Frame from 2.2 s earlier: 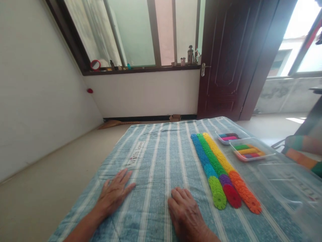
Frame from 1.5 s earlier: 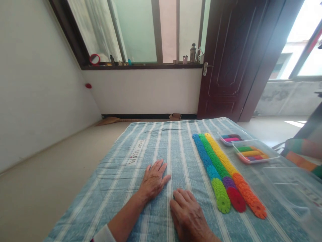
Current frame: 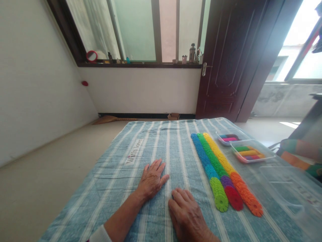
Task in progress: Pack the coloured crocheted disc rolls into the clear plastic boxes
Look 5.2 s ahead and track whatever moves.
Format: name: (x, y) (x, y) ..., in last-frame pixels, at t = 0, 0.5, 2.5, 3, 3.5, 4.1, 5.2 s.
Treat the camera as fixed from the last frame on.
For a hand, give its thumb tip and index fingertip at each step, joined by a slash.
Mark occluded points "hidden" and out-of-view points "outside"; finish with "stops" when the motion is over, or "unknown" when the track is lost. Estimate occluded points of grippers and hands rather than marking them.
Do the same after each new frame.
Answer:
clear plastic box: (283, 184) (283, 184) (283, 184) (277, 172) (270, 171) (161, 169) (157, 180)

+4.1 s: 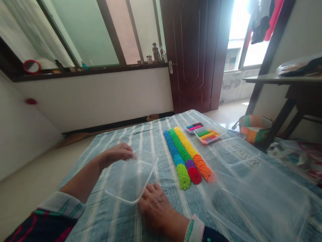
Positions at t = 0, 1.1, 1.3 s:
clear plastic box: (132, 177) (131, 188) (131, 191)
left hand: (137, 158)/(129, 160) (140, 169)/(140, 171) (142, 171)/(142, 173)
right hand: (140, 209)/(139, 204) (147, 199)/(148, 203) (146, 201)/(147, 207)

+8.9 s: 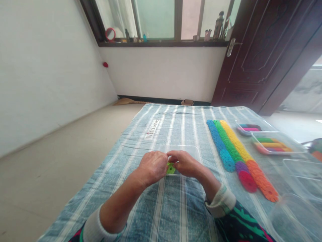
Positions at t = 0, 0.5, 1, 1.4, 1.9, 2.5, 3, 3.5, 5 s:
left hand: (165, 165)/(164, 169) (167, 163)/(163, 168) (167, 159)/(161, 162) (165, 159)/(164, 149) (168, 165)/(167, 167) (170, 164)/(170, 170) stops
right hand: (175, 166)/(162, 160) (175, 164)/(163, 158) (175, 163)/(161, 158) (175, 165)/(163, 158) (173, 165)/(164, 161) (172, 163)/(164, 159) (172, 162)/(169, 158) (219, 140)/(212, 136) (231, 163)/(227, 155)

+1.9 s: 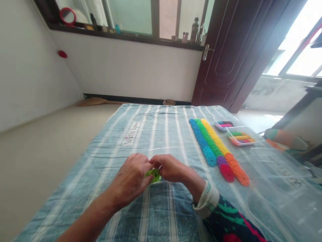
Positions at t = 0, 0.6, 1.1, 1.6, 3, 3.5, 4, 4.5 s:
bunch of light blue discs: (210, 159) (210, 159) (210, 159) (210, 159) (212, 158) (212, 160) (173, 168) (163, 174)
right hand: (159, 172)/(148, 169) (158, 170)/(149, 166) (158, 168)/(154, 165) (203, 139)/(196, 136) (214, 160)/(210, 153) (219, 159)/(214, 159) (176, 169)/(174, 169) (166, 173)/(158, 174)

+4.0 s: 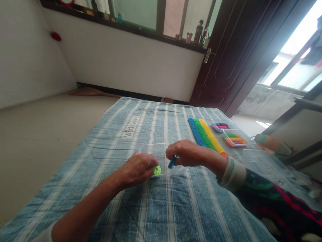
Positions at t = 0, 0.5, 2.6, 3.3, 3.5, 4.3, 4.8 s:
bunch of light blue discs: (173, 162) (162, 168) (160, 169) (160, 168) (160, 169) (160, 169) (157, 168)
second bunch of light blue discs: hidden hidden (204, 151) (204, 151) (205, 151) (201, 152) (164, 168)
right hand: (175, 163)/(173, 163) (165, 167)/(157, 168) (207, 152)/(203, 144) (208, 152)/(202, 145) (208, 152)/(202, 145) (202, 153)/(201, 152) (168, 170)/(164, 169)

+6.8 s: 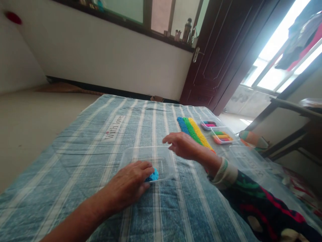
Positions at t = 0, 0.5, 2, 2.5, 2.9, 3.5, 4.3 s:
bunch of dark blue discs: (192, 147) (192, 146) (191, 148) (165, 169) (160, 172) stops
left hand: (147, 184)/(154, 181) (149, 183)/(154, 181) (150, 183)/(154, 182) (149, 182)/(156, 182) (148, 183)/(159, 178) stops
right hand: (170, 147)/(162, 145) (194, 149)/(190, 143) (195, 148)/(192, 147) (168, 170)/(165, 170) (164, 167)/(159, 173) (159, 176)/(157, 174) (164, 177)/(155, 172)

